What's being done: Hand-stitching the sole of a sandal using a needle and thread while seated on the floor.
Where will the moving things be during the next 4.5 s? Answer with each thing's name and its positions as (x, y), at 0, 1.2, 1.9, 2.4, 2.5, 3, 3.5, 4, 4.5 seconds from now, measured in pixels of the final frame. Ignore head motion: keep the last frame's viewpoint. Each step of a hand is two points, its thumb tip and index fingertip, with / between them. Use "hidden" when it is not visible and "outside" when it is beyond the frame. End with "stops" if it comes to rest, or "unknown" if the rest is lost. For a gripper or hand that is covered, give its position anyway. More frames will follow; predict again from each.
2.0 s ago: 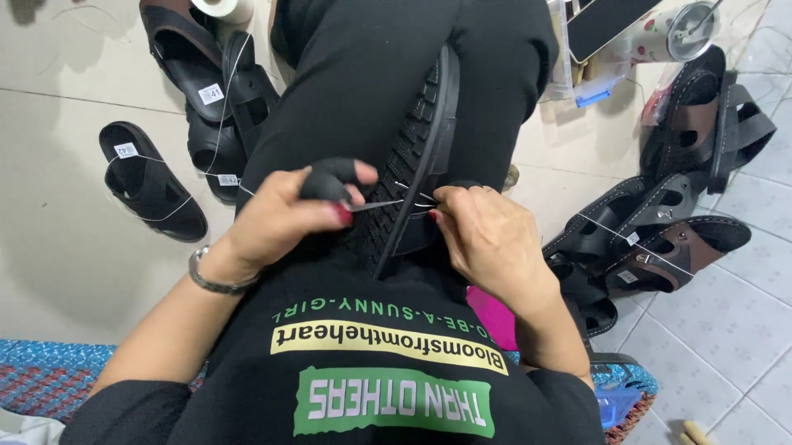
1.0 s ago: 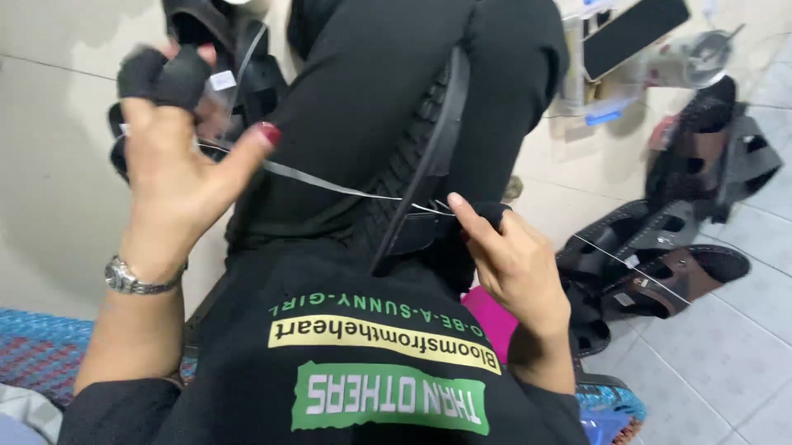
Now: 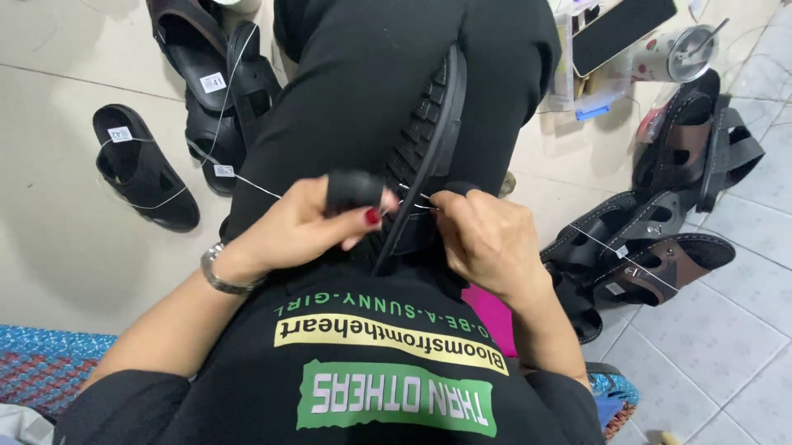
wooden-handled stitching awl: (453, 203) (486, 214) (520, 213) (548, 213) (535, 200) (496, 219) (492, 211) (466, 211) (487, 200)
white stitching thread: (398, 200) (429, 205) (411, 192) (453, 206) (431, 198) (382, 189) (390, 197) (390, 197) (416, 190)
left hand: (370, 218)/(386, 200) (408, 245)/(405, 160) (172, 122)/(142, 87) (395, 214)/(394, 196) (411, 210)/(355, 205) (246, 128)/(203, 102) (396, 234)/(434, 128) (388, 222)/(391, 142) (402, 207)/(406, 195)
right hand: (444, 208)/(437, 195) (484, 229)/(487, 223) unknown

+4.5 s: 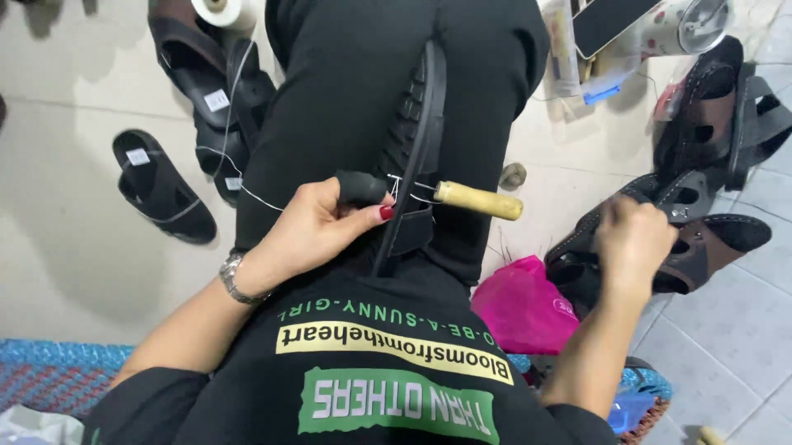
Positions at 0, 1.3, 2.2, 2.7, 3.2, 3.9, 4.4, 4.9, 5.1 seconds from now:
wooden-handled stitching awl: (468, 198) (486, 212) (514, 181) (491, 216) (493, 193) (460, 194) (431, 192) (443, 180) (438, 179)
white stitching thread: (394, 194) (433, 206) (423, 193) (436, 187) (414, 180) (380, 189) (380, 189) (385, 202) (393, 177)
left hand: (381, 213)/(384, 200) (408, 237)/(387, 157) (363, 215)/(368, 164) (375, 230)/(399, 187) (286, 207)/(275, 228) (389, 222)/(414, 113) (388, 226)/(409, 116) (354, 213)/(362, 209) (378, 195)/(375, 175)
right hand: (615, 221)/(620, 209) (463, 209)/(463, 207) (547, 217)/(523, 162) (474, 225)/(481, 178) (459, 197)/(458, 160) (457, 191)/(424, 168) (435, 193)/(409, 172) (432, 190)/(428, 167) (428, 181)/(424, 165)

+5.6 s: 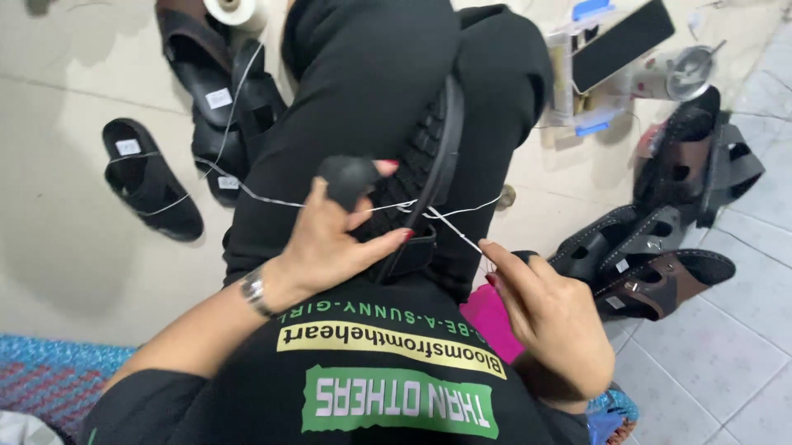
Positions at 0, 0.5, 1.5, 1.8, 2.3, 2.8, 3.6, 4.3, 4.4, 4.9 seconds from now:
wooden-handled stitching awl: (510, 269) (462, 233) (761, 359) (578, 231) (516, 194) (488, 222) (480, 226) (472, 204) (469, 199) (535, 263)
white stitching thread: (433, 214) (425, 209) (433, 191) (435, 206) (447, 201) (397, 208) (397, 208) (404, 197) (405, 193) (432, 202)
left hand: (397, 235)/(384, 162) (414, 242)/(406, 176) (137, 68)/(92, 90) (394, 218)/(383, 182) (394, 225)/(347, 235) (316, 167)/(244, 167) (403, 251)/(430, 150) (382, 208)/(364, 198) (376, 223)/(396, 210) (408, 218)/(399, 170)
right hand: (494, 275)/(485, 236) (440, 232)/(444, 228) outside (593, 212)/(582, 194) (497, 182)/(493, 191) (474, 231)/(455, 196) (474, 244)/(447, 203) (459, 209)/(457, 189) (459, 209)/(453, 193) (539, 288)/(508, 245)

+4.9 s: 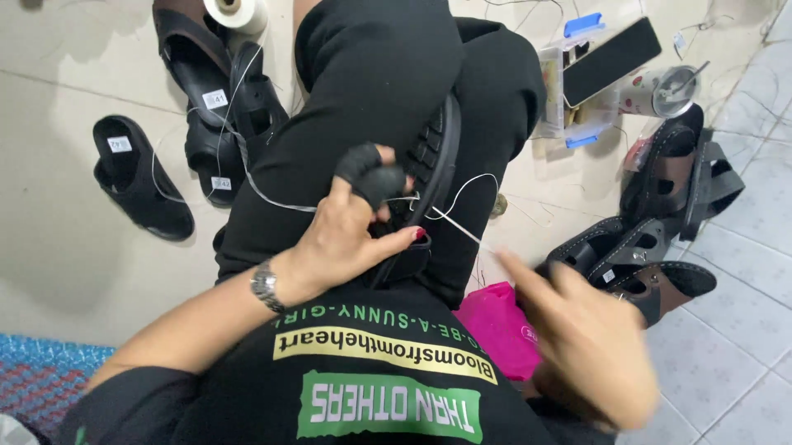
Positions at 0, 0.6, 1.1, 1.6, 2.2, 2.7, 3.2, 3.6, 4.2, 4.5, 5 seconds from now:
black sandal with treaded sole: (427, 188) (444, 181) (404, 180) (404, 180) (404, 180) (431, 114) (400, 119) (451, 170) (446, 163) (452, 158) (457, 158)
wooden-handled stitching awl: (535, 282) (525, 267) (737, 310) (490, 256) (515, 204) (482, 159) (535, 218) (485, 257) (505, 239) (499, 234) (488, 235)
white stitching thread: (439, 215) (460, 222) (431, 211) (455, 207) (448, 204) (416, 210) stops
left hand: (413, 229)/(408, 181) (432, 246)/(430, 155) (247, 122)/(220, 133) (407, 244)/(400, 224) (387, 243)/(350, 258) (413, 229)/(405, 175) (255, 135)/(222, 85) (458, 249)/(431, 212) (401, 235)/(428, 121) (408, 230)/(468, 142) (429, 237)/(464, 148)
right hand: (536, 307)/(509, 262) (503, 277)/(484, 263) (770, 337)/(759, 273) (457, 250)/(460, 229) (501, 173)/(504, 180) (459, 138)/(526, 90) (521, 222)/(535, 212) (483, 265)/(487, 254) (493, 244)/(477, 215) (484, 239)/(468, 209) (480, 249)/(459, 211)

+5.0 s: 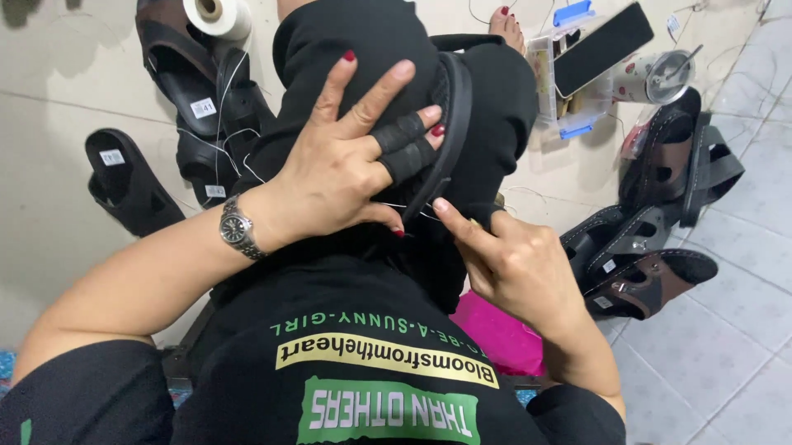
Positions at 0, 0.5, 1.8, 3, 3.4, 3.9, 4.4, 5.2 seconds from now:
black sandal with treaded sole: (439, 148) (448, 143) (418, 134) (440, 137) (440, 137) (440, 137) (433, 142) (408, 122)
wooden-handled stitching awl: (473, 225) (467, 224) (497, 242) hidden (525, 219) (548, 203) (509, 214) (483, 201)
white stitching thread: (398, 206) (398, 206) (402, 187) (433, 183) (461, 201) (439, 193) (456, 190) (445, 172)
left hand: (410, 231)/(439, 134) (393, 219)/(423, 145) (378, 205)/(361, 140) (303, 150)/(315, 114) (418, 224)/(437, 185) (317, 214)/(282, 226) (418, 232)/(454, 135) (400, 197)/(433, 97)
right hand: (467, 241)/(440, 201) (456, 238)/(438, 208) (450, 260)/(471, 207) unknown

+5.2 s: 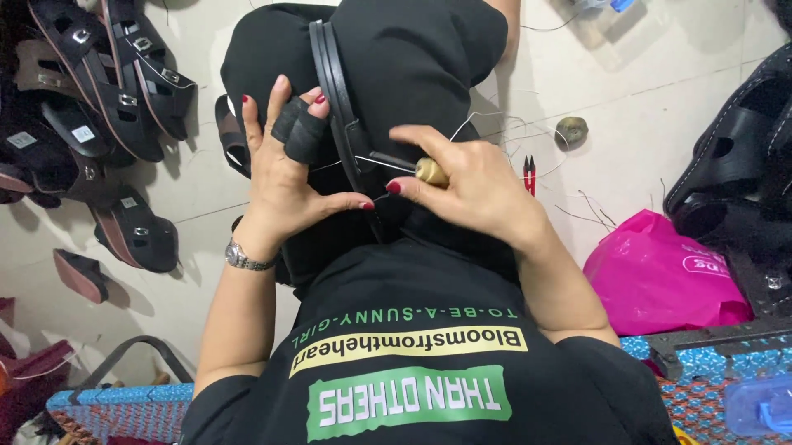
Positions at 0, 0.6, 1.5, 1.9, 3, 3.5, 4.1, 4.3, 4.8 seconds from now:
black sandal with treaded sole: (344, 130) (355, 130) (359, 120) (359, 120) (347, 137) stops
wooden-handled stitching awl: (428, 171) (438, 149) (430, 169) (460, 237) outside (686, 154) (449, 191) (433, 191) (429, 185)
white stitching thread: (377, 162) (372, 171) (401, 132) (401, 132) (459, 167) (383, 181) (345, 196) stops
left hand: (373, 200)/(330, 101) (382, 203)/(339, 104) (381, 201)/(347, 110) (383, 203)/(348, 111) (309, 202)/(300, 171) (332, 245)/(349, 245) (311, 191)/(258, 114) (364, 218)/(337, 113) (366, 216)/(339, 112)
right hand: (400, 180)/(399, 143) (422, 171)/(423, 172) (421, 172)/(410, 160) (433, 256)/(418, 258) outside (664, 155)/(696, 121) (449, 203)/(400, 178) (433, 204)/(384, 181) (434, 198)/(375, 176)

